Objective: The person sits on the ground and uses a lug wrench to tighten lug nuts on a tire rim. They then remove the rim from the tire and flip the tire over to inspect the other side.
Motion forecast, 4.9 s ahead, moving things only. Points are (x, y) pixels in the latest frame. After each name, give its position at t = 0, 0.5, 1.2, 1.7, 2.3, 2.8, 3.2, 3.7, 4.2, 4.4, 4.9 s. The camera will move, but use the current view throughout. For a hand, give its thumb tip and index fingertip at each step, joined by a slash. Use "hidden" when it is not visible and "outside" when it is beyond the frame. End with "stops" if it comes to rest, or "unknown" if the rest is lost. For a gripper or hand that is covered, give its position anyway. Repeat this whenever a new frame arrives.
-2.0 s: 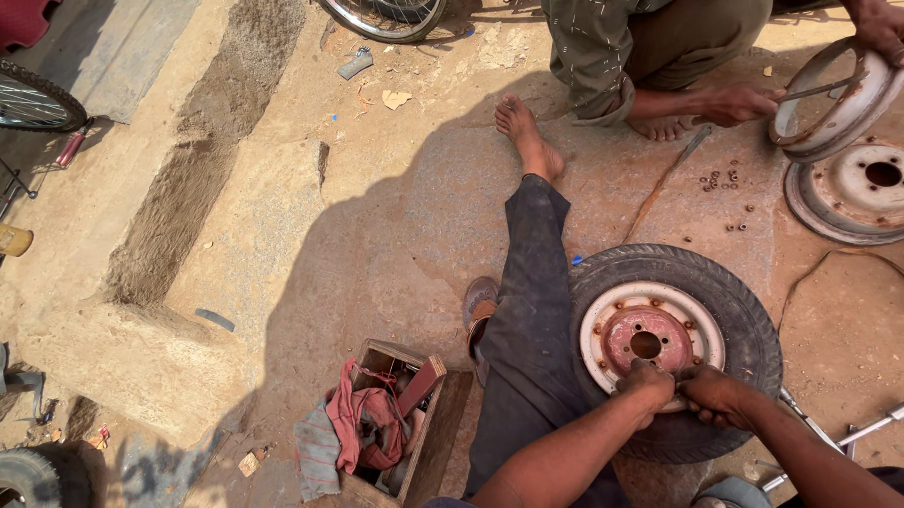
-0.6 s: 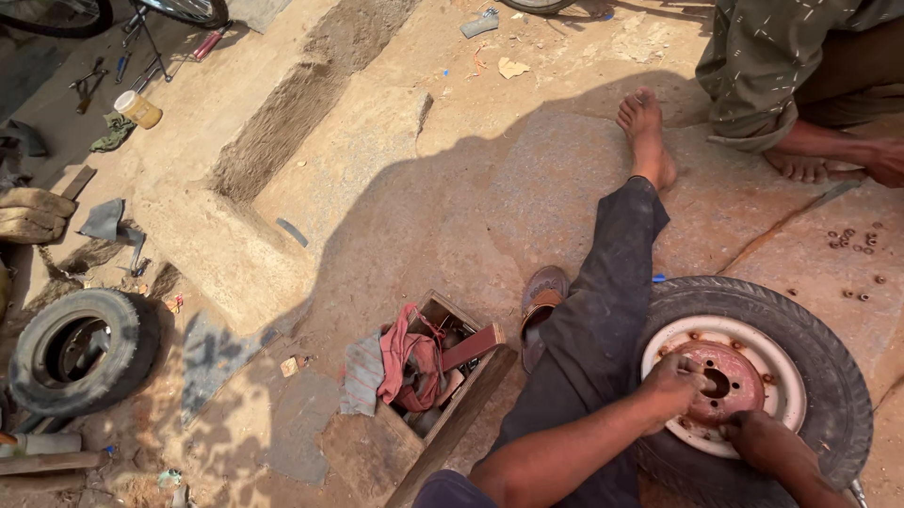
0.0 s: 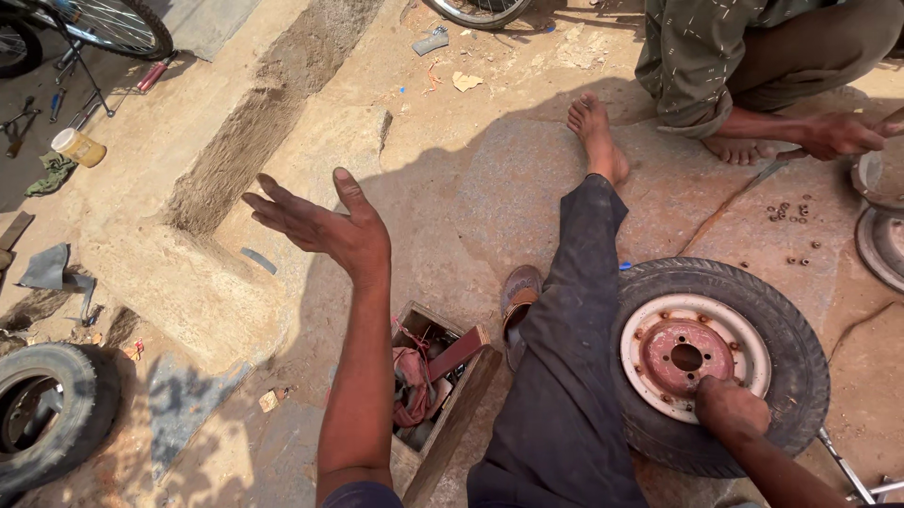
left hand: (364, 165)/(268, 167) (555, 262)/(517, 207) (699, 380)/(715, 399) (690, 391)/(701, 405) (695, 394)/(707, 412) (693, 393)/(709, 413) (691, 400)/(703, 417) (689, 403)/(705, 420) stops
right hand: (711, 389)/(715, 395) (705, 395)/(712, 398) (693, 393)/(705, 410) (695, 396)/(696, 405) (693, 395)/(709, 413) (695, 397)/(698, 409) (695, 401)/(702, 416) (696, 405)/(700, 419) (694, 405)/(702, 420) (697, 405)/(704, 421) (701, 409)/(703, 421)

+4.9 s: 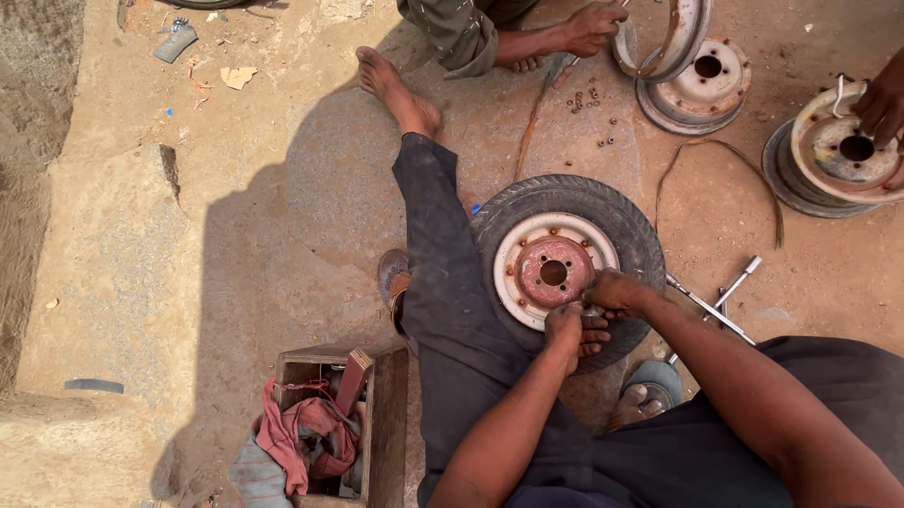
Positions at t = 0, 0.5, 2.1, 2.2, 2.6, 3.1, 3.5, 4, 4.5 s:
left hand: (576, 303)/(593, 311) (575, 304)/(593, 312) (611, 321)/(594, 296) (610, 322)/(593, 296) (506, 264)/(510, 262) (487, 311)/(489, 311) (556, 298)/(558, 307) (561, 297)/(555, 317) (555, 293)/(556, 308)

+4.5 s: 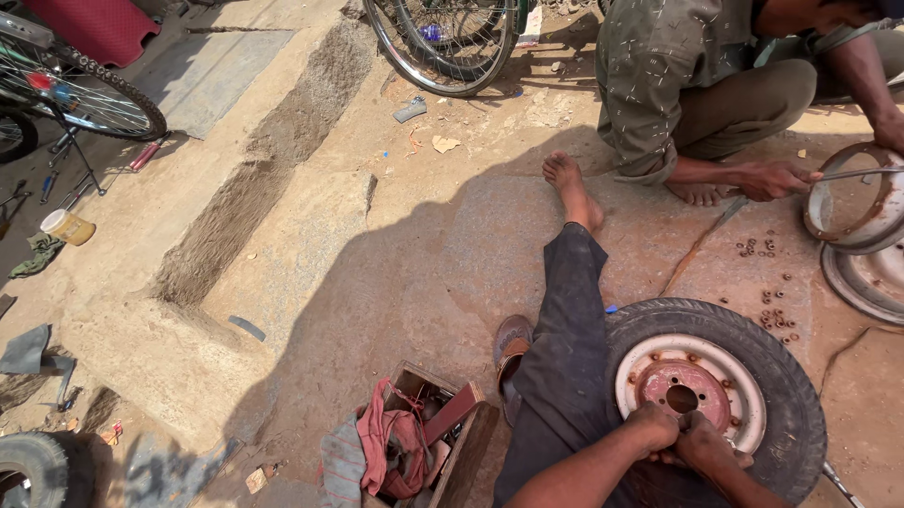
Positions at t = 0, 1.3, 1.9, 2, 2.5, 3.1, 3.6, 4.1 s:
left hand: (679, 420)/(675, 437) (671, 429)/(672, 439) (674, 433)/(672, 445) (673, 437)/(673, 446) (670, 439)/(673, 447) (673, 437)/(669, 447) (668, 436)/(653, 427) (650, 424)/(641, 412)
right hand: (663, 437)/(681, 426) (672, 433)/(680, 425) (667, 441)/(682, 432) (668, 440)/(682, 431) (667, 445)/(682, 437) (666, 445)/(682, 437) (674, 444)/(677, 437) (659, 443)/(661, 431)

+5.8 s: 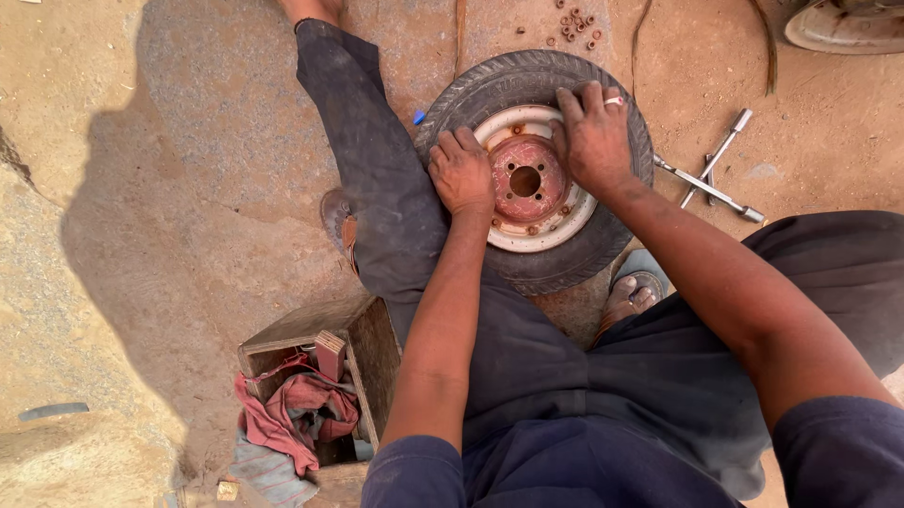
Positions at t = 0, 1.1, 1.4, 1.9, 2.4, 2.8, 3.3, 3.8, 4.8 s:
black tire with red hub: (534, 172) (534, 172) (534, 172) (534, 172) (534, 172) (534, 172) (534, 172) (534, 172) (563, 155)
white wheel rim ring: (528, 179) (527, 187) (539, 204) (535, 198) (540, 203) (547, 205) (547, 212) (567, 251) (739, 180)
left hand: (471, 144)/(463, 140) (477, 141)/(463, 139) (490, 148)/(474, 147) (476, 159)/(462, 169) (474, 178)/(465, 185) (484, 184)/(470, 193) (488, 204)/(474, 212) (533, 263)/(512, 262) (604, 260)/(599, 186)
right hand: (570, 118)/(577, 86) (549, 125)/(555, 114) (562, 129)/(579, 125) (563, 120)/(577, 117) (576, 121)/(593, 122) (580, 121)/(595, 120) (560, 130)/(577, 105) (566, 152)/(564, 130) (769, 110)/(709, 131)

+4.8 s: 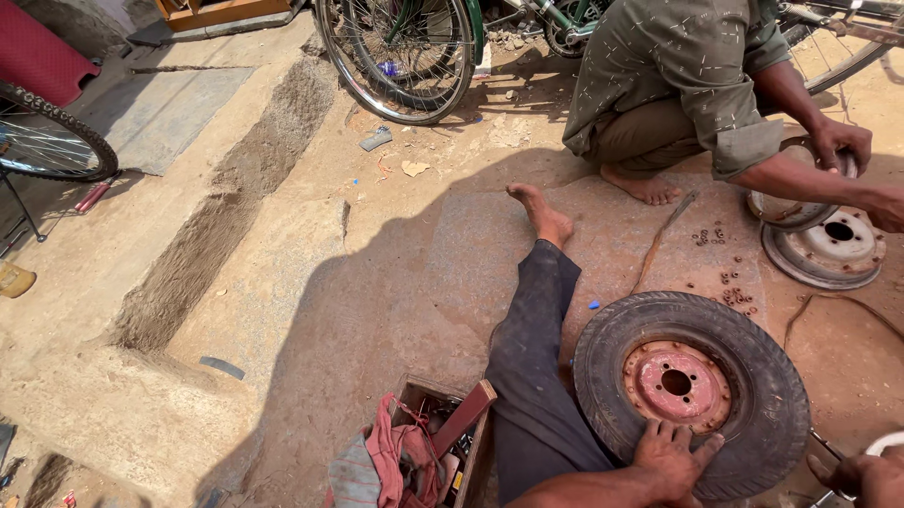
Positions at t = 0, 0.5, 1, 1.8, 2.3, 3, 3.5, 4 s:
black tire with red hub: (689, 395) (708, 333) (669, 280) (672, 299) (640, 301) (645, 327) (651, 350) (628, 322)
white wheel rim ring: (879, 473) outside stops
left hand: outside/(721, 433) (722, 336)/(702, 295) (734, 276)/(673, 223) (715, 271)/(665, 230) (695, 239)/(645, 227) (646, 283)/(623, 296) (616, 298)/(620, 308) (628, 342)/(614, 334)
right hand: outside/(851, 441) (811, 358)/(731, 351) (708, 303)/(667, 278) (707, 315)/(662, 293) (700, 304)/(708, 301) (721, 299)/(732, 303) unknown

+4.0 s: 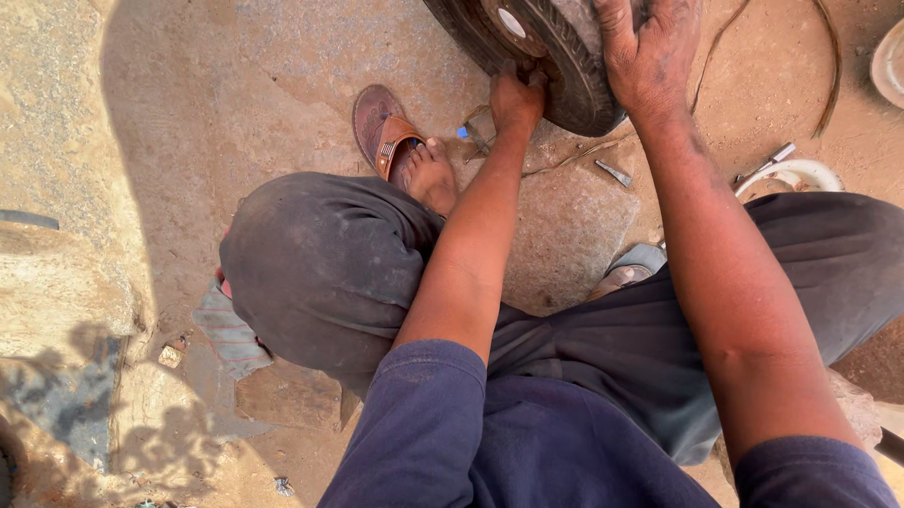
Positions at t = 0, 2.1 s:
black tire with red hub: (537, 49) (531, 68)
left hand: (538, 76)/(522, 67) outside
right hand: (602, 9)/outside (708, 86)/(689, 91)

